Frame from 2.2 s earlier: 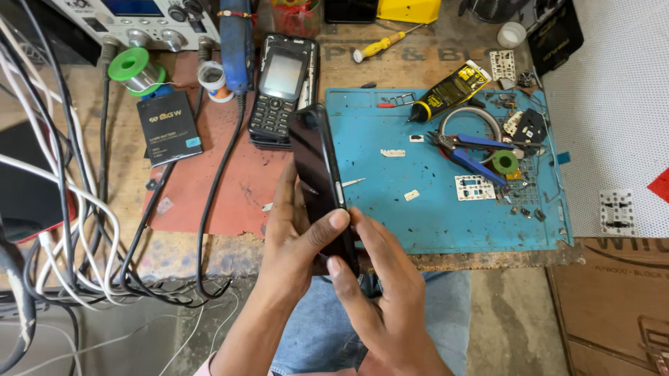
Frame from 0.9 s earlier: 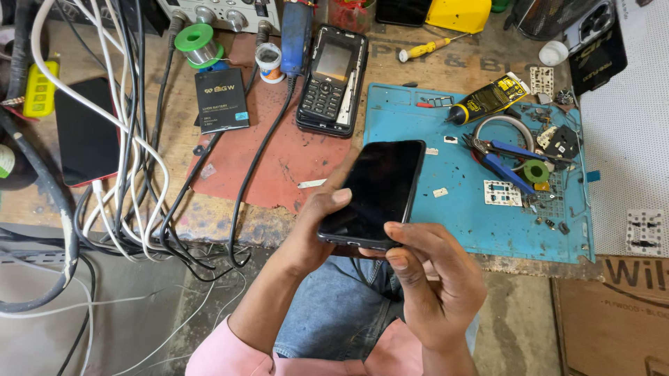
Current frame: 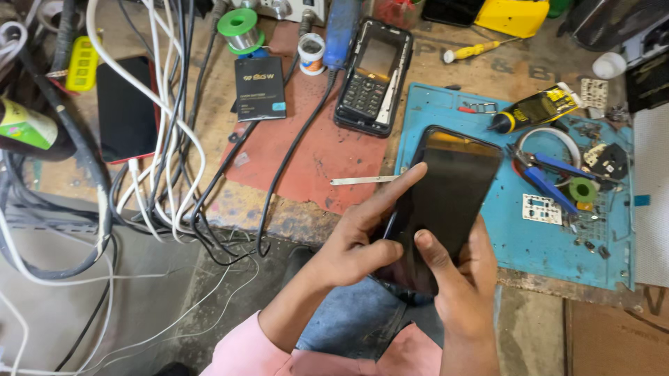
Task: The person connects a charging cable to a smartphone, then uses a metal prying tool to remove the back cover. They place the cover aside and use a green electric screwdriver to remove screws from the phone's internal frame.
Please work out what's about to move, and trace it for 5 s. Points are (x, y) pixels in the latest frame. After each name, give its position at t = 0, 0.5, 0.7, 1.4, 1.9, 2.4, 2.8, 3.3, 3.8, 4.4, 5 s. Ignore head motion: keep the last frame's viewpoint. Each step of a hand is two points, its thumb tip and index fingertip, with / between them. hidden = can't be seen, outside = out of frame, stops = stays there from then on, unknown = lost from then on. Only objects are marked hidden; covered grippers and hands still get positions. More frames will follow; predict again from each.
smartphone with iridescent blue back: (439, 207) (446, 205) (442, 209) (435, 206) (435, 203) (437, 202) (439, 203) (439, 204) (443, 204) (450, 203) (454, 202)
black phone case: (439, 207) (446, 205) (442, 209) (435, 206) (435, 203) (437, 202) (439, 203) (439, 204) (443, 204) (450, 203) (454, 202)
white charging cable: hidden hidden hidden hidden hidden (243, 264) (309, 264) (296, 262) (315, 271) (278, 307) (284, 306)
left hand: (397, 254)/(421, 167) (321, 312)/(322, 310) (274, 288)/(277, 279) (293, 253)/(286, 250) (257, 225)/(242, 217) (268, 222)/(281, 224) (309, 256)/(319, 256) (322, 303)/(316, 281) (336, 302)/(342, 285) (371, 312)/(352, 264) (373, 296)/(379, 281)
right hand: (426, 235)/(443, 197) (434, 228)/(450, 197) (426, 233)/(444, 202) (416, 232)/(435, 206) (416, 229)/(437, 207) (416, 228)/(437, 209) (418, 229)/(439, 208) (417, 231)/(440, 205) (426, 231)/(446, 204) (438, 225)/(453, 199) (454, 216)/(457, 191)

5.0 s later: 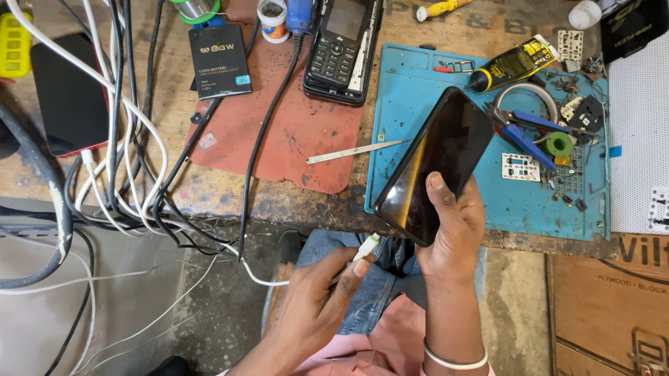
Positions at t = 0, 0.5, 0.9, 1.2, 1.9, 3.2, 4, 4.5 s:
smartphone with iridescent blue back: (435, 165) (434, 164) (438, 163) (440, 161) (409, 175) (365, 175) (345, 164) (350, 172)
black phone case: (435, 165) (434, 164) (438, 163) (440, 161) (409, 175) (365, 175) (345, 164) (350, 172)
white charging cable: (270, 283) (278, 269) (277, 268) (280, 267) (331, 296) stops
left hand: (360, 265)/(366, 251) (377, 261)/(375, 245) (375, 254)/(370, 240) (375, 254)/(370, 242) (339, 223)/(347, 206) (318, 182)/(348, 166) (300, 180)/(329, 163) (304, 186)/(337, 169)
right hand: (436, 179)/(437, 154) (438, 179)/(442, 153) (431, 180)/(443, 157) (427, 183)/(445, 160) (397, 203)/(409, 174) (408, 200)/(411, 185) (387, 261)/(396, 238) (356, 265)/(349, 254)

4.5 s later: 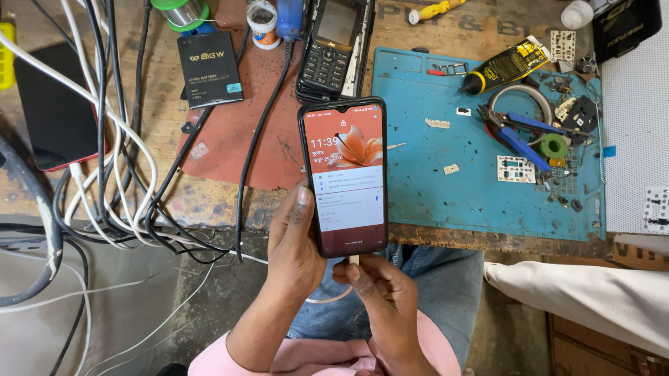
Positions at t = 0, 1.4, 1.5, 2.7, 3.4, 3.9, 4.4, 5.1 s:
smartphone with iridescent blue back: (345, 178) (349, 181) (349, 181) (351, 180) (350, 181) (349, 179) (348, 179) (290, 203)
black phone case: (345, 178) (349, 181) (349, 181) (351, 180) (350, 181) (349, 179) (348, 179) (295, 203)
white charging cable: (326, 301) (327, 306) (327, 306) (327, 306) (326, 307) (326, 303) (326, 303) (300, 327)
right hand: (354, 270)/(347, 259) (356, 268)/(346, 264) (357, 268)/(345, 266) (357, 267)/(346, 264) (357, 267)/(346, 262) (355, 269)/(344, 264) (356, 269)/(345, 262) (382, 319)/(349, 271)

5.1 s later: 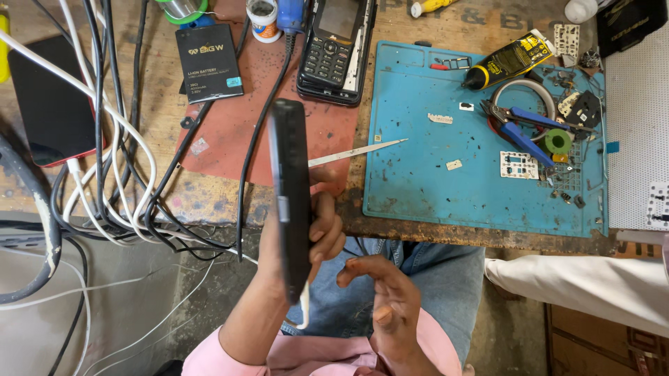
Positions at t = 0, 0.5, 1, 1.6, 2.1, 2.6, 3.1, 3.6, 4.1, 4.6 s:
smartphone with iridescent blue back: (292, 198) (308, 182) (345, 177) (333, 180) stops
black phone case: (296, 198) (316, 181) (345, 177) (333, 180) stops
white charging cable: (299, 326) (299, 326) (317, 308) (324, 306) (325, 304) (325, 304) (322, 308) stops
left hand: (288, 185)/(333, 175) (282, 178)/(320, 163) (283, 183)/(341, 164) (281, 188)/(355, 179) (281, 188)/(351, 173) (280, 186)/(354, 177) (277, 191)/(351, 175) (274, 194)/(351, 177) (278, 197)/(355, 181) (278, 196)/(354, 182)
right hand: (383, 315)/(350, 268) (384, 308)/(350, 263) (348, 274)/(339, 267) stops

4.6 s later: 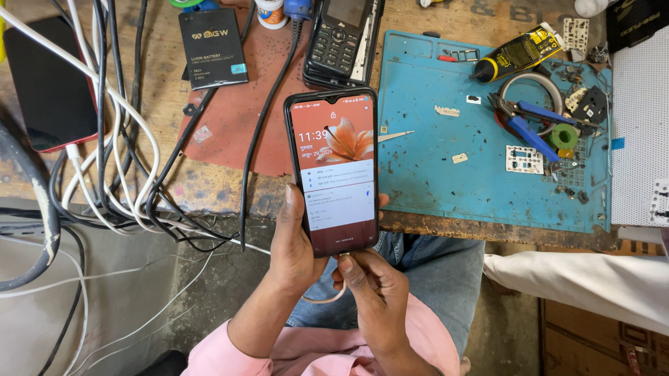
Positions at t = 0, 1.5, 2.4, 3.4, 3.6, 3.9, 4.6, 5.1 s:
smartphone with iridescent blue back: (334, 172) (335, 171) (329, 173) (380, 319) (391, 320) (391, 312) (400, 323) (337, 227)
black phone case: (334, 172) (335, 171) (329, 173) (403, 341) (415, 342) (420, 338) (431, 354) (387, 259)
left hand: (280, 186)/(357, 173) (280, 179)/(353, 161) (274, 179)/(349, 162) (363, 374)/(380, 276) outside/(396, 275) (384, 371)/(400, 278) outside/(403, 271) (351, 282)/(325, 180)
right hand: (347, 262)/(336, 260) (346, 271)/(338, 255) (338, 268)/(334, 258) (506, 345)/(453, 292) (530, 353)/(475, 289) outside/(492, 305) (536, 333)/(481, 273) (437, 266)/(429, 227)

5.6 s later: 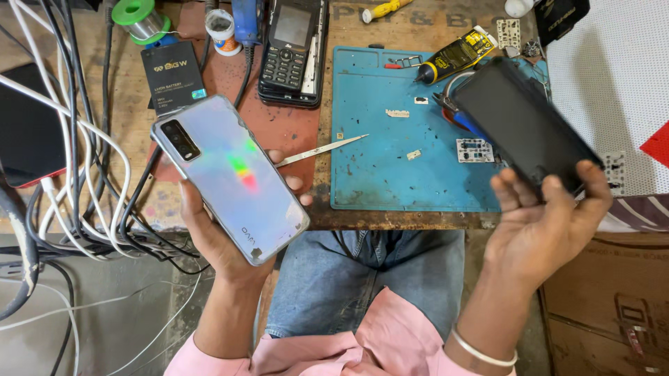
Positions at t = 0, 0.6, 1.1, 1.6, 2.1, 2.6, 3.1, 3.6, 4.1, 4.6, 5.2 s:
smartphone with iridescent blue back: (230, 180) (231, 179) (237, 176) (242, 175) (244, 176) (245, 177) (269, 186) (279, 146) stops
black phone case: (525, 127) (531, 98) stops
metal tweezers: (322, 149) (313, 152) (328, 163) (361, 160) (484, 151) stops
small metal prying blade: (397, 113) (397, 113) (397, 113) (397, 113) (397, 113) (401, 114) (346, 176) (344, 171) (334, 170) stops
left hand: (172, 185)/(252, 144) (176, 187)/(246, 146) (181, 179)/(249, 140) (193, 179)/(257, 145) (194, 177)/(260, 145) (207, 178)/(264, 152) (262, 185)/(279, 176) (285, 146)/(271, 110) stops
right hand: (557, 177)/(586, 157) (332, 168)/(334, 145) (340, 171)/(340, 150) (371, 169)/(375, 159) (429, 138)/(436, 125) (391, 120)/(395, 115) (355, 189)/(354, 174) (351, 185)/(358, 167) (343, 185)/(349, 169) (339, 182)/(347, 169) (338, 182)/(346, 170)

